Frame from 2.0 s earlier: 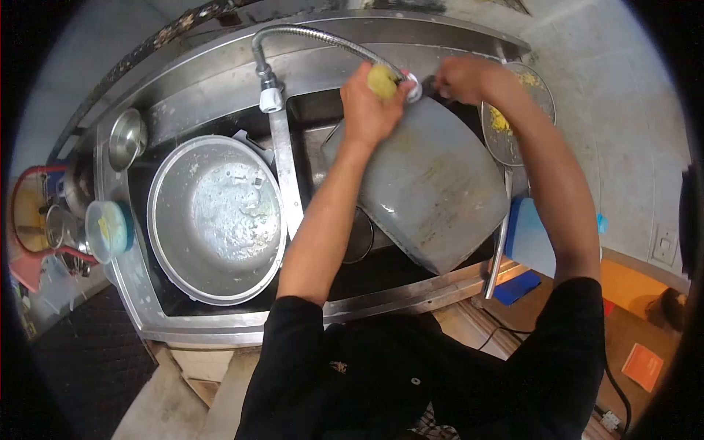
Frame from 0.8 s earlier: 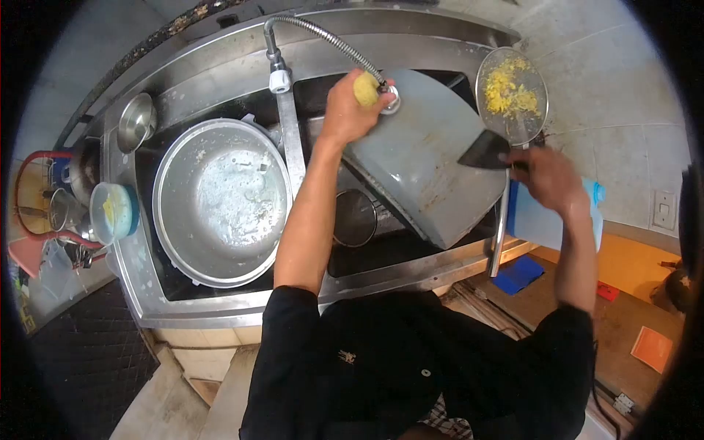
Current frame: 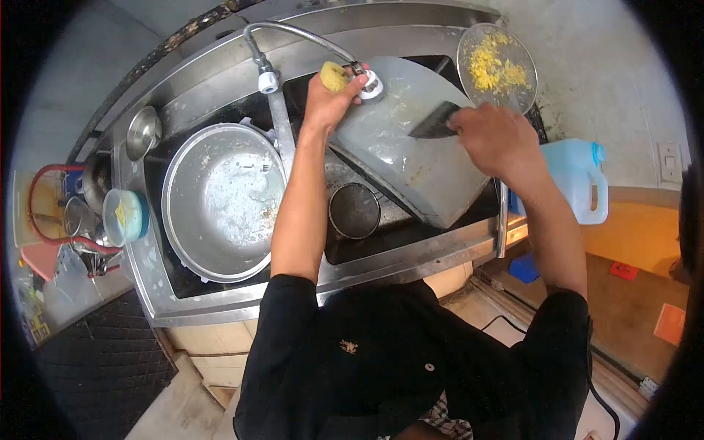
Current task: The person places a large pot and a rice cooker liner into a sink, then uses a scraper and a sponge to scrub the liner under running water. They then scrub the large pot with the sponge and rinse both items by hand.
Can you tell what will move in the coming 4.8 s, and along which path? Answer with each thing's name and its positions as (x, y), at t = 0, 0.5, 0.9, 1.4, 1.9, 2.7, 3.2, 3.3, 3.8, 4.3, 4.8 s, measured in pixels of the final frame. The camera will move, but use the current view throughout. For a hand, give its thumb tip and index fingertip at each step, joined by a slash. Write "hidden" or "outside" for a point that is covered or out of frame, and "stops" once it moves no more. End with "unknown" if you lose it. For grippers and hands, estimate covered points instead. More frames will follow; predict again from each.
large grey rice cooker pot: (416, 143) (416, 143) (416, 143) (416, 143) (410, 140) (410, 141) (399, 148) (401, 147) (417, 136) (419, 132) (420, 126)
metal scraper: (439, 122) (418, 123) (407, 104) (401, 119) (469, 110) (441, 153) (360, 111) (355, 110) (351, 122) (308, 114) (319, 105)
yellow sponge: (333, 76) (330, 80) (342, 71) (334, 78) (343, 179) (361, 177) (312, 154) (309, 153) (314, 153) (318, 153) (318, 148)
flexible faucet with white spray head: (368, 85) (362, 86) (376, 78) (363, 81) (353, 78) stops
left hand: (368, 79)/(362, 72) (360, 80)/(353, 74) (374, 76)/(368, 67) (364, 83)/(353, 75) (361, 162)/(361, 168) (359, 153)/(371, 154) (310, 129)/(329, 137) (306, 127)/(324, 134) (302, 125)/(313, 125) (316, 136)/(328, 140) (314, 130)/(326, 138)
right hand: (456, 129)/(448, 115) (438, 124)/(435, 117) (441, 111)/(442, 108) (430, 122)/(426, 120) (497, 126)/(488, 109) (472, 185)/(461, 163) (394, 126)/(382, 113) (381, 117)/(369, 108) (386, 124)/(379, 114) (324, 102)/(325, 96) (325, 78)/(328, 82)

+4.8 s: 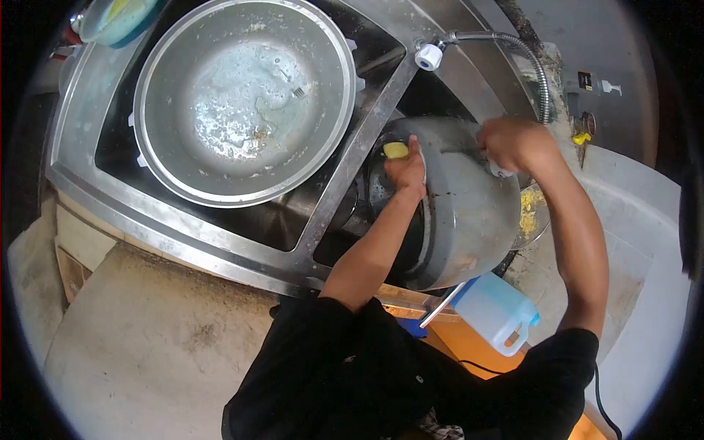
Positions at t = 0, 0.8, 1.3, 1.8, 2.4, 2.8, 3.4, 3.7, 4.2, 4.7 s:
metal scraper: (466, 148) (431, 135) (426, 136) (406, 134) (473, 148) (460, 137) (444, 123) (442, 123) (467, 160) (502, 267)
yellow sponge: (396, 150) (394, 153) (395, 154) (400, 159) hidden hidden hidden (388, 157) (394, 170) (420, 214)
left hand: (413, 137)/(409, 149) (411, 137)/(408, 148) (407, 145)/(411, 148) (389, 142)/(396, 140) (378, 142)/(388, 138) (375, 135)/(386, 133) (387, 140)/(382, 144) (394, 132)/(397, 142) (393, 139)/(405, 150) (429, 187)/(428, 200)
right hand: (503, 151)/(491, 146) (450, 149)/(451, 151) (447, 151)/(450, 154) (427, 140)/(428, 141) (508, 163)/(494, 151) (492, 144)/(480, 138) (475, 136)/(465, 127) (476, 135)/(467, 131) (497, 176)/(485, 165) (506, 293)/(511, 273)

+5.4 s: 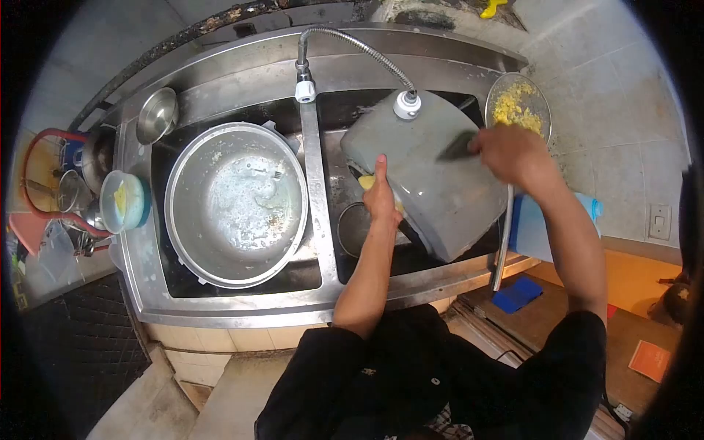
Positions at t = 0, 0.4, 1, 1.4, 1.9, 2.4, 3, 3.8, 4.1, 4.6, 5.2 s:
large grey rice cooker pot: (429, 173) (433, 171) (435, 169) (445, 177) (445, 177) (445, 177) (434, 171) (426, 173) (426, 174) (430, 171) (411, 174)
metal scraper: (460, 147) (433, 99) (409, 90) (483, 135) (473, 127) (474, 130) (487, 178) (463, 163) (452, 146) (492, 146) (475, 226)
yellow sponge: (370, 184) (367, 180) (365, 177) (422, 124) (449, 123) (419, 151) (381, 173) (381, 171) (378, 172) (359, 162) (322, 147)
flexible faucet with white spray head: (407, 104) (407, 104) (407, 104) (414, 99) (443, 91) (417, 88) stops
left hand: (381, 155)/(387, 168) (380, 152)/(388, 167) (384, 159)/(383, 179) (427, 108)/(409, 95) (469, 104)/(450, 97) (423, 150)/(399, 142) (375, 168)/(393, 169) (376, 166)/(388, 168) (372, 169)/(383, 168) (355, 160)/(370, 158) (325, 146)/(337, 139)
right hand: (492, 150)/(482, 148) (459, 104)/(449, 96) (431, 98)/(426, 91) (504, 155)/(499, 145) (487, 151)/(481, 132) (496, 155)/(486, 141) (506, 209)/(499, 187) (483, 177)/(476, 161) (476, 162)/(470, 148) (513, 173)/(504, 155) (480, 256)/(481, 237)

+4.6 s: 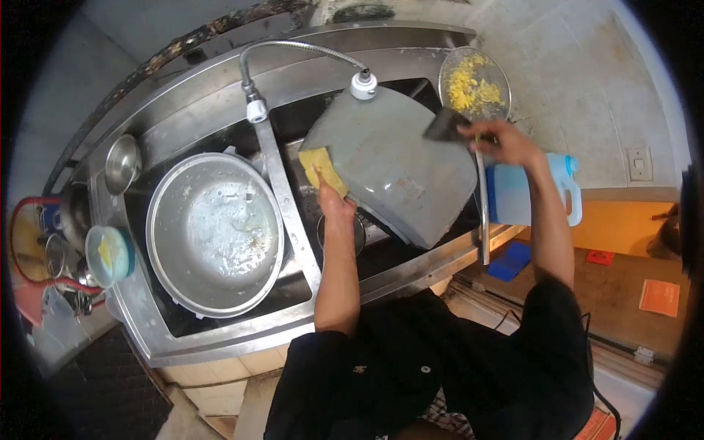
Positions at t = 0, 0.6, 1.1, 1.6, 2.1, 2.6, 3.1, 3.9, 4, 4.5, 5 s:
large grey rice cooker pot: (394, 163) (377, 168) (381, 164) (375, 165) (382, 162) (385, 161) (383, 166) (396, 164) (393, 166) (378, 162) (374, 162)
metal scraper: (449, 126) (449, 209) (419, 174) (374, 153) (345, 141) (330, 138) (433, 137) (496, 161) (483, 177) (416, 147) (401, 136)
yellow sponge: (321, 169) (285, 162) (294, 174) (293, 171) (296, 168) (300, 166) (346, 111) (347, 135) (304, 173) (339, 208) (337, 205)
left hand: (317, 169)/(332, 163) (287, 160)/(297, 150) (301, 170)/(306, 157) (291, 167)/(299, 154) (299, 171)/(305, 165) (304, 171)/(310, 165) (347, 139)/(341, 119) (346, 153)/(336, 141) (312, 184)/(300, 183) (342, 194)/(355, 183) (339, 195)/(352, 188)
right hand: (475, 149)/(464, 133) (460, 237)/(457, 218) (447, 198)/(436, 181) (406, 154)/(398, 151) (371, 141)/(367, 130) (350, 134)/(347, 125) (433, 164)/(436, 142) (492, 175)/(492, 163) (481, 183)/(482, 173) (443, 164)/(429, 156) (435, 151)/(423, 140)

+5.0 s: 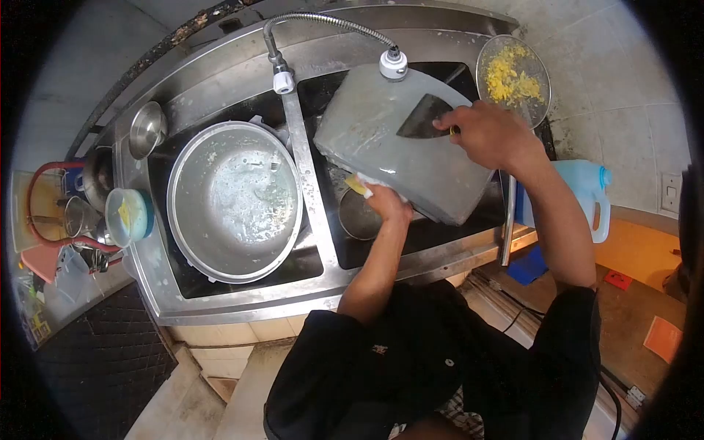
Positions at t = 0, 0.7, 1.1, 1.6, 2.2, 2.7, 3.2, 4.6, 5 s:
large grey rice cooker pot: (401, 143) (410, 148) (406, 149) (409, 151) (403, 155) (418, 165) (430, 172) (423, 165) (419, 168)
metal scraper: (427, 119) (449, 170) (440, 163) (476, 202) (464, 218) (459, 246) (494, 228) (446, 233) (440, 229)
yellow sponge: (357, 184) (330, 167) (330, 169) (330, 170) hidden hidden hidden hidden hidden
left hand: (361, 173)/(375, 167) (341, 144)/(351, 134) (326, 152)/(334, 140) (339, 157)/(348, 152) (327, 154)/(336, 142) (374, 188)/(384, 175) (345, 159)/(361, 151) unknown
right hand: (462, 139)/(450, 126) (482, 205)/(467, 188) (468, 198)/(455, 175) (500, 232)/(490, 211) (486, 245)/(478, 225) (468, 267)/(464, 257) (483, 239)/(501, 214) (448, 262)/(454, 242) (438, 255)/(444, 236)

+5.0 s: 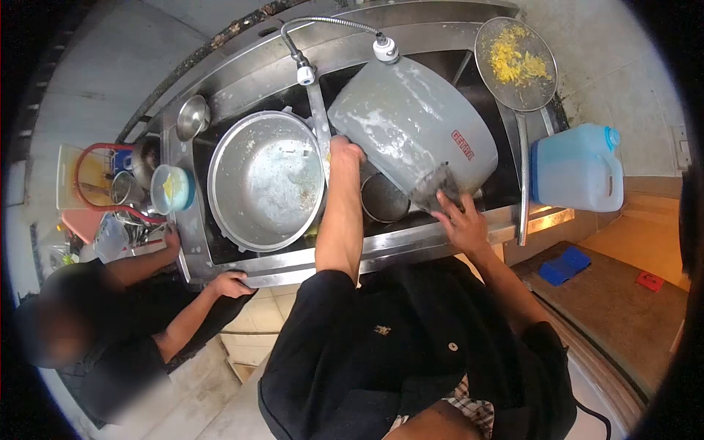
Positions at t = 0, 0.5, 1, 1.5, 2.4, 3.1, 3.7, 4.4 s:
large grey rice cooker pot: (412, 132) (406, 134) (407, 137) (408, 137) (418, 137) (400, 137) (394, 132) (400, 128)
metal scraper: (437, 189) (422, 206) (431, 216) (424, 214) (464, 214) (429, 191) (442, 192) (443, 171)
yellow sponge: hidden (331, 156) (332, 155) (244, 205) (418, 200) (377, 170) (384, 169) (386, 171)
right hand: (437, 217)/(440, 195) (444, 228)/(423, 207) (451, 242)/(430, 218) (435, 228)/(424, 210) (466, 227)/(472, 224) (429, 199)/(438, 197) (441, 199)/(447, 197) (433, 180)/(451, 193)

